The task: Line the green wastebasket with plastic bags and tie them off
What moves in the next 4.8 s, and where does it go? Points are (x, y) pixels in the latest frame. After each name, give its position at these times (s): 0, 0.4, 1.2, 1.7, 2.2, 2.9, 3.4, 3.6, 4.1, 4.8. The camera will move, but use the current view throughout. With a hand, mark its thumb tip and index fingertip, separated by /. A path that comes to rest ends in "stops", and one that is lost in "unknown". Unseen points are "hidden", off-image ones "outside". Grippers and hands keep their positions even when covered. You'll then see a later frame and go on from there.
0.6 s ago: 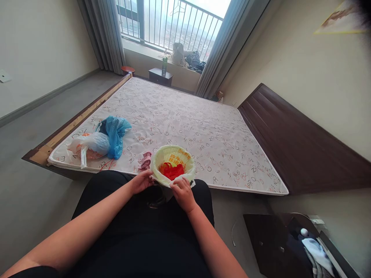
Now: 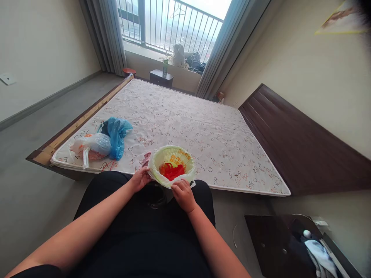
white plastic bag with red contents: (172, 168) (171, 169) (170, 167) (168, 170) (170, 170) (170, 167) (168, 171) (168, 170) (165, 178) (161, 185)
left hand: (151, 169)/(152, 167) (151, 166)/(153, 161) (152, 168)/(151, 167) (143, 164)/(145, 159) (145, 167)/(149, 160) (146, 163)/(149, 155) (142, 172)/(145, 169) (142, 165)/(147, 161) (136, 162)/(147, 157) (151, 164)/(152, 163)
right hand: (173, 188)/(170, 188) (173, 188)/(170, 189) (185, 181)/(184, 180) (186, 180)/(186, 183) (199, 176)/(196, 178) (191, 174)/(191, 171) (190, 181)/(190, 174) (189, 176)/(190, 173) (189, 177)/(192, 174) (182, 165)/(179, 170)

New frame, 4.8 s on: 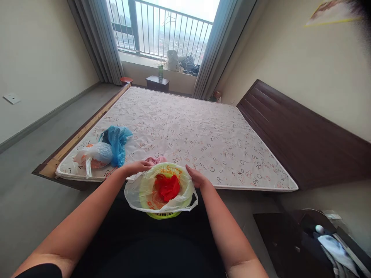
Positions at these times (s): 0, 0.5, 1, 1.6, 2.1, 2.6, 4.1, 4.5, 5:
white plastic bag with red contents: (163, 188) (167, 176) (166, 175) (166, 187) (165, 185) (166, 176) (170, 182) (172, 182) (175, 190)
left hand: (152, 169)/(153, 167) (149, 152)/(150, 151) (131, 161)/(134, 160) (141, 193)/(139, 195) (119, 177)/(117, 182) unknown
right hand: (183, 167)/(180, 173) (186, 160)/(185, 162) (198, 172)/(198, 170) (199, 177)/(201, 182) (204, 182)/(205, 187) (217, 171)/(217, 172) (174, 155)/(174, 157) (175, 155)/(177, 159) (172, 161)/(166, 162)

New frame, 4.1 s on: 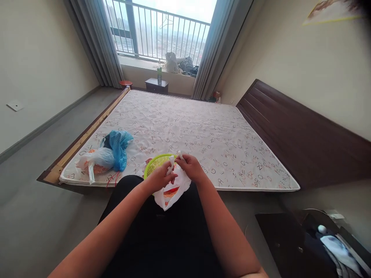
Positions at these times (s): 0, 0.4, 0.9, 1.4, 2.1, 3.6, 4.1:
white plastic bag with red contents: (171, 188) (173, 187) (176, 196) (176, 195) (171, 189) (170, 188) (168, 179)
left hand: (177, 175)/(173, 173) (176, 176)/(176, 167) (180, 181)/(180, 178) (178, 177)/(174, 183) (172, 173)/(170, 177) (163, 189)/(174, 188) (154, 211)/(163, 214)
right hand: (175, 161)/(174, 163) (175, 161)/(177, 164) (173, 167)/(166, 168) (171, 171)/(171, 166) (174, 173)/(174, 172) (175, 165)/(177, 171) (190, 157)/(191, 162)

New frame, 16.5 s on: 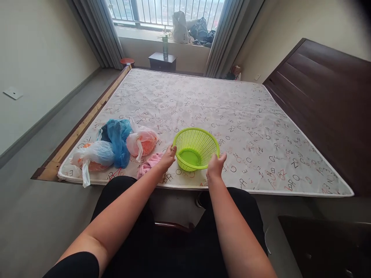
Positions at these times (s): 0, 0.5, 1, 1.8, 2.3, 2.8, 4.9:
white plastic bag with red contents: (142, 142) (145, 142) (145, 144) (147, 143) (171, 171) (163, 178) (181, 179)
pink cloth: (149, 165) (149, 165) (155, 166) (169, 168) hidden hidden hidden
left hand: (177, 146)/(177, 143) (140, 141)/(140, 139) unknown
right hand: (215, 154)/(224, 149) (197, 154)/(197, 165) (188, 157)/(191, 167) (190, 155)/(193, 166) (157, 170)/(159, 160) (179, 156)/(176, 158) (176, 161)/(169, 166)

